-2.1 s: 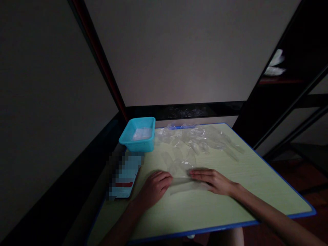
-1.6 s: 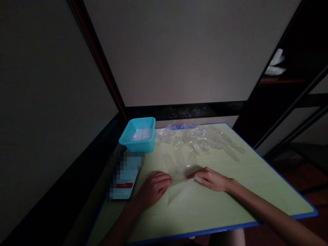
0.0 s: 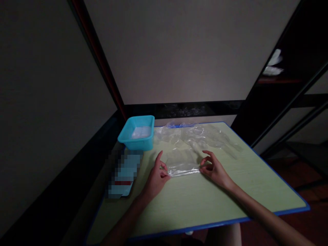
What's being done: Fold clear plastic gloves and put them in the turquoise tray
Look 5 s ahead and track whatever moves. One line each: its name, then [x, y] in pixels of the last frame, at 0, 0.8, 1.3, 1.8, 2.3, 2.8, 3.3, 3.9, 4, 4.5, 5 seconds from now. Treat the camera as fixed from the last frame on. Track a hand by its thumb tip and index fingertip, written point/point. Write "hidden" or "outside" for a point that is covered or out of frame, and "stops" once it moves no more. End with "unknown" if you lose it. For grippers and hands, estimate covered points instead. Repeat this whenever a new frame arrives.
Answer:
clear plastic glove: [182, 163] [181, 164] [182, 163] [183, 165] [183, 166] [183, 167] [183, 168] [184, 168] [183, 168] [183, 166] [185, 172]
left hand: [169, 177]/[162, 152] [170, 174]/[161, 155] [169, 175]/[159, 155] [173, 176]/[163, 156] [171, 176]/[162, 158] [182, 194]/[181, 171] [178, 199]/[179, 174] [179, 196]/[182, 174] [179, 196]/[181, 174] [176, 191]/[180, 174] [171, 170]/[171, 178]
right hand: [200, 169]/[203, 153] [194, 168]/[194, 154] [198, 166]/[200, 153] [201, 172]/[199, 157] [202, 171]/[200, 157] [196, 196]/[191, 168] [199, 200]/[194, 171] [205, 182]/[199, 182] [203, 182]/[199, 183] [201, 178]/[201, 181] [201, 171]/[199, 175]

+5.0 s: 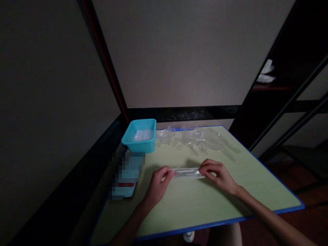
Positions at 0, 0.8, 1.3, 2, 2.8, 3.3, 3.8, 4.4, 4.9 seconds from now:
clear plastic glove: [187, 172] [183, 180] [179, 179] [181, 178] [180, 179] [186, 177] [183, 178] stops
left hand: [174, 171]/[174, 178] [185, 157]/[186, 153] [167, 183]/[167, 164] [167, 185]/[166, 163] [171, 181]/[169, 161] [192, 188]/[185, 163] [183, 193]/[176, 163] [173, 181]/[172, 160] [165, 181]/[167, 164]
right hand: [202, 172]/[200, 176] [203, 186]/[200, 182] [195, 193]/[185, 163] [199, 191]/[187, 161] [195, 190]/[185, 160] [195, 194]/[185, 163] unknown

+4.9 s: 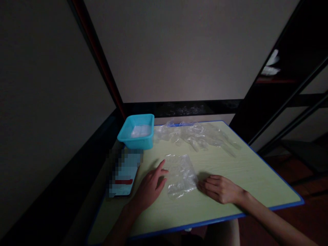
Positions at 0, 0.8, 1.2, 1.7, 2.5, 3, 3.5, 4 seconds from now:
clear plastic glove: [181, 175] [180, 175] [180, 175] [178, 166] [177, 162] [177, 162] stops
left hand: [164, 179]/[166, 161] [164, 179]/[165, 161] [162, 177]/[164, 160] [159, 172]/[161, 159] [162, 166]/[158, 153] [162, 165]/[159, 154] [161, 166]/[158, 153] [197, 166]/[188, 152]
right hand: [205, 191]/[201, 191] [199, 180]/[192, 179] [197, 176]/[190, 173] [194, 165]/[188, 161] [190, 159]/[187, 150] [184, 170]/[182, 153] [184, 173]/[182, 154] [188, 170]/[181, 155]

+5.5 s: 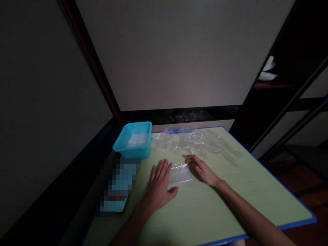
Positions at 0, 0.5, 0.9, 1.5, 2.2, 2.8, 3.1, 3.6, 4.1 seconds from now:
left hand: [173, 187]/[172, 164] [161, 172]/[163, 160] [182, 194]/[188, 176] [186, 203]/[192, 180] [185, 205]/[192, 181] [181, 209]/[187, 182] [181, 208]/[187, 183] [175, 203]/[181, 181] [174, 197]/[178, 182]
right hand: [193, 164]/[186, 158] [194, 171]/[190, 170] [200, 184]/[191, 184] [198, 187]/[189, 183] [199, 185]/[190, 180] [197, 189]/[188, 180] [197, 190]/[188, 182] [195, 185]/[191, 180] [190, 182]/[192, 184]

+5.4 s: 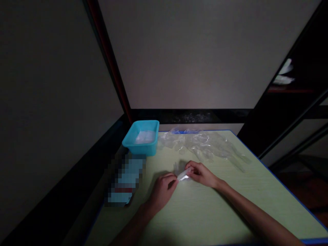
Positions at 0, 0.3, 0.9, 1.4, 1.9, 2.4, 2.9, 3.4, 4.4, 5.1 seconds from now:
left hand: [177, 180]/[180, 186] [175, 177]/[175, 165] [175, 176]/[169, 156] [173, 174]/[172, 159] [181, 182]/[184, 168] [182, 186]/[181, 170] [181, 187]/[181, 170] [178, 184]/[178, 164] [177, 170]/[177, 169] [184, 176]/[178, 177]
right hand: [186, 175]/[186, 173] [187, 170]/[186, 163] [181, 185]/[179, 166] [179, 193]/[176, 168] unknown

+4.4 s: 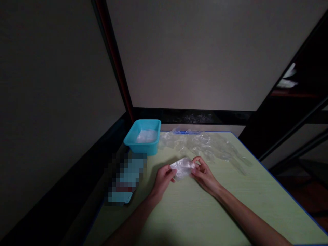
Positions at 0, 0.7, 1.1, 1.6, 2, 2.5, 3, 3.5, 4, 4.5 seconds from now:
clear plastic glove: [182, 167] [186, 178] [179, 170] [180, 174] [180, 175] [181, 176] [186, 160] [163, 127] [141, 129] [139, 131]
left hand: [179, 170]/[178, 170] [185, 176]/[180, 178] [178, 169]/[176, 172] [177, 168]/[175, 172] [174, 165]/[172, 170] [176, 166]/[174, 170] [157, 163]/[159, 149] [154, 168]/[158, 149] stops
right hand: [191, 170]/[195, 165] [186, 174]/[191, 165] [184, 177]/[185, 172] [182, 179]/[180, 174] [182, 179]/[180, 174] [183, 179]/[181, 173] [187, 163]/[187, 157] [165, 131]/[165, 125] [146, 131]/[140, 120] [147, 126]/[142, 123]

